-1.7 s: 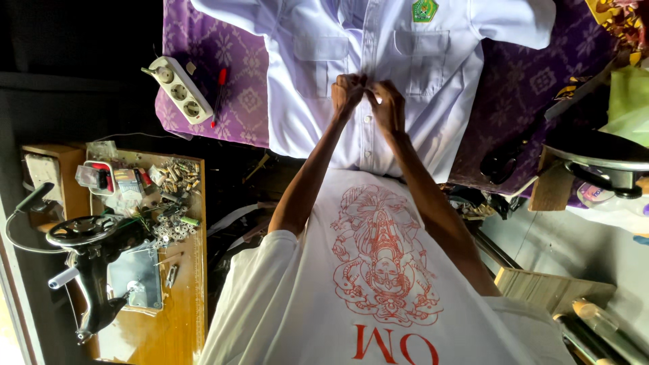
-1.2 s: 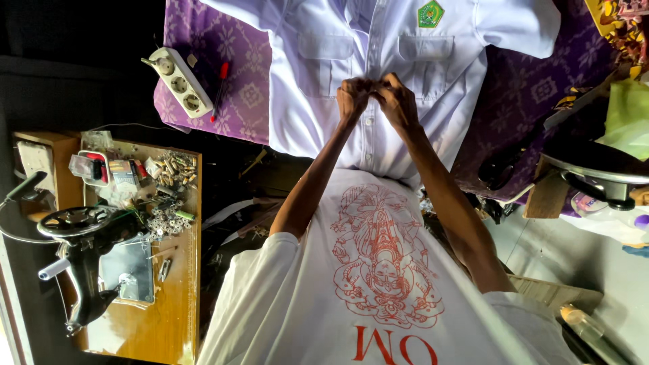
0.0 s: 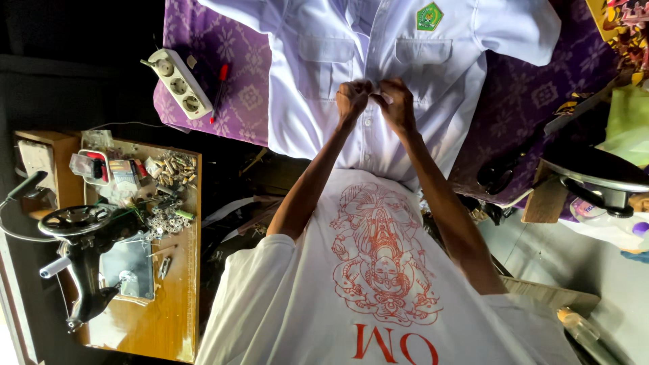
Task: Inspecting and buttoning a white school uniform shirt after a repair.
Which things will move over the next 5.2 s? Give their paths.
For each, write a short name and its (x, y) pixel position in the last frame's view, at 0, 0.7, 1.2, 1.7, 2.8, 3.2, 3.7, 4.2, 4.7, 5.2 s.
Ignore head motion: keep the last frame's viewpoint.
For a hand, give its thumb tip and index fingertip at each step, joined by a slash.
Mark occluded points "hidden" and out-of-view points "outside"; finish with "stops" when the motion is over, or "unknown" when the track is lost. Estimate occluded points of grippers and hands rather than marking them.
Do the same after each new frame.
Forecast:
white school uniform shirt: (371, 66) (372, 68) (370, 66) (372, 68) (379, 70) (379, 75) (375, 95) (388, 100) (386, 92) (384, 90)
left hand: (372, 87)/(371, 88) (373, 83)/(365, 87) (370, 84)/(364, 86) (373, 91)/(368, 90) (349, 85)/(333, 76) (280, 97)/(273, 94) (278, 107)/(263, 93) (361, 68)/(348, 53) (360, 25)/(365, 35) (377, 30)/(376, 32)
right hand: (369, 95)/(374, 84) (365, 87)/(377, 93) (373, 86)/(370, 88) (376, 89)/(379, 92) (419, 79)/(430, 82) (483, 102)/(489, 108) (467, 113)/(493, 110) (419, 101)/(427, 101) (381, 109)/(390, 101) (380, 108)/(385, 99)

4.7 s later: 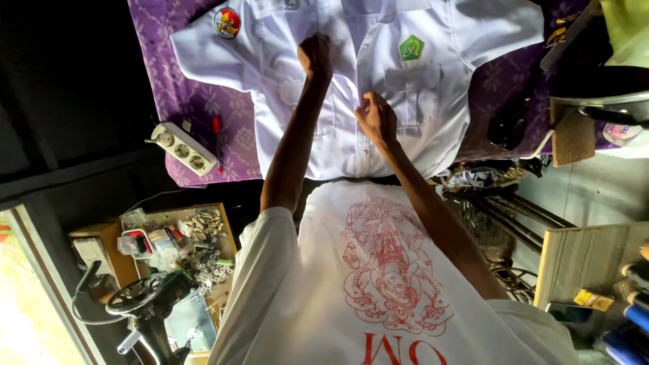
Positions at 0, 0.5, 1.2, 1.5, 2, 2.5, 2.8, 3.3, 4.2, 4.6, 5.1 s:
left hand: (319, 40)/(327, 47) (333, 40)/(333, 42) (339, 79)/(347, 74) (356, 79)/(353, 79) (357, 76)/(350, 79) (357, 75)/(351, 77) (357, 77)/(350, 78) (349, 80)/(349, 76) (353, 80)/(349, 82) stops
right hand: (360, 109)/(366, 99) (359, 108)/(361, 98) (350, 84)/(357, 81) (357, 82)/(359, 82) (364, 86)/(361, 81) (360, 80)/(358, 79) (350, 84)/(355, 82) (349, 87)/(354, 85) (350, 89)/(353, 86) (350, 91)/(354, 85) (352, 94)/(353, 87)

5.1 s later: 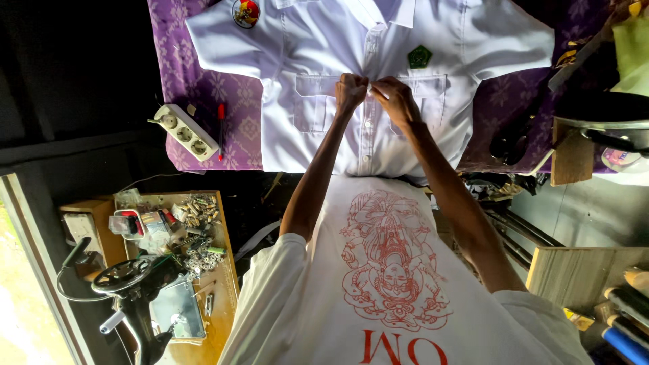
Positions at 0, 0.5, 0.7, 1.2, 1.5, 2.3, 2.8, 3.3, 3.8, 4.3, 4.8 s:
left hand: (366, 80)/(360, 81) (367, 85)/(364, 83) (366, 88)/(363, 85) (361, 91)/(363, 88) (361, 89)/(363, 86) (362, 82)/(364, 87) (365, 77)/(362, 86) (361, 84)/(362, 88) (359, 85)/(362, 88) (371, 91)/(365, 90) (370, 92)/(368, 92)

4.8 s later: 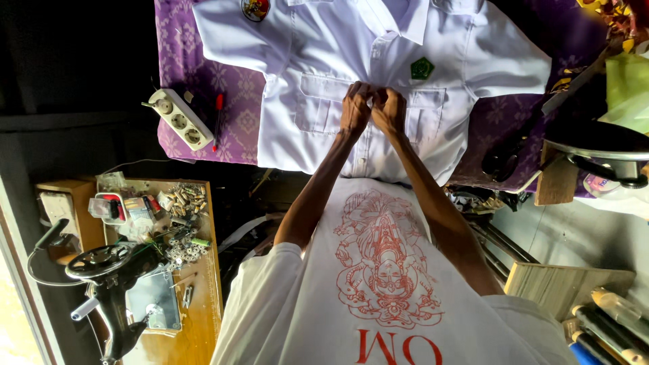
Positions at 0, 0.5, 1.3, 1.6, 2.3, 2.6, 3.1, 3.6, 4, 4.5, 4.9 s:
left hand: (374, 95)/(372, 95) (370, 90)/(371, 92) (369, 90)/(368, 89) (372, 87)/(367, 86) (361, 69)/(378, 62) (370, 49)/(377, 45) (380, 48)/(380, 47) (380, 46)/(379, 47) (381, 44)/(380, 46) (378, 42)/(377, 46) (375, 42)/(373, 44)
right hand: (373, 92)/(375, 96) (375, 93)/(375, 93) (372, 91)/(373, 94) (374, 92)/(375, 96) (372, 45)/(384, 47) (391, 50)/(392, 55) (387, 54)/(383, 50) (387, 52)/(383, 48) (384, 52)/(381, 44) (378, 48)/(379, 43) (379, 50)/(379, 49)

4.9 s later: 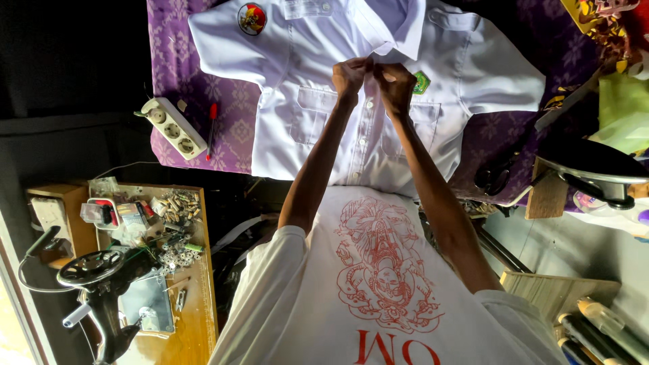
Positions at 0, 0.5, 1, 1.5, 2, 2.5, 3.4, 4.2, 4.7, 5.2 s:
white school uniform shirt: (369, 104) (368, 104) (368, 105) (368, 104) (369, 104) (368, 105) (374, 106) (370, 98) (369, 104) (367, 119)
left hand: (373, 59)/(370, 60) (371, 57)/(369, 60) (370, 70)/(372, 69) (369, 66)/(374, 71) (369, 59)/(369, 68) (375, 67)/(368, 77) (329, 65)/(310, 35) (378, 10)/outside (377, 48)/(353, 13) (349, 97)/(351, 80)
right hand: (375, 69)/(376, 67) (373, 68)/(373, 67) (374, 75)/(379, 86) (376, 71)/(376, 81) (381, 66)/(380, 70) (376, 74)/(379, 81) (452, 74)/(512, 54) (421, 19)/(433, 10) (418, 90)/(421, 89) (397, 100)/(397, 96)

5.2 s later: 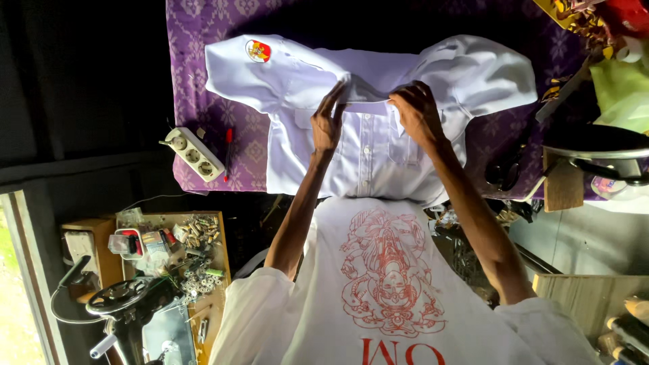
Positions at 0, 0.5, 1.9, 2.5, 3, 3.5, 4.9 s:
white school uniform shirt: (367, 124) (368, 138) (372, 139) (368, 140) (368, 142) (369, 139) (367, 132)
left hand: (347, 101)/(346, 85) (347, 111)/(351, 116) (341, 116)/(337, 102) (352, 120)/(343, 108) (347, 134)/(347, 128) (352, 105)/(353, 91) (350, 83)/(341, 54)
right hand: (391, 100)/(391, 96) (398, 89)/(399, 91) (449, 94)/(444, 106) (448, 91)/(436, 84) (390, 97)/(393, 92) (399, 105)/(407, 76) (431, 75)/(429, 77)

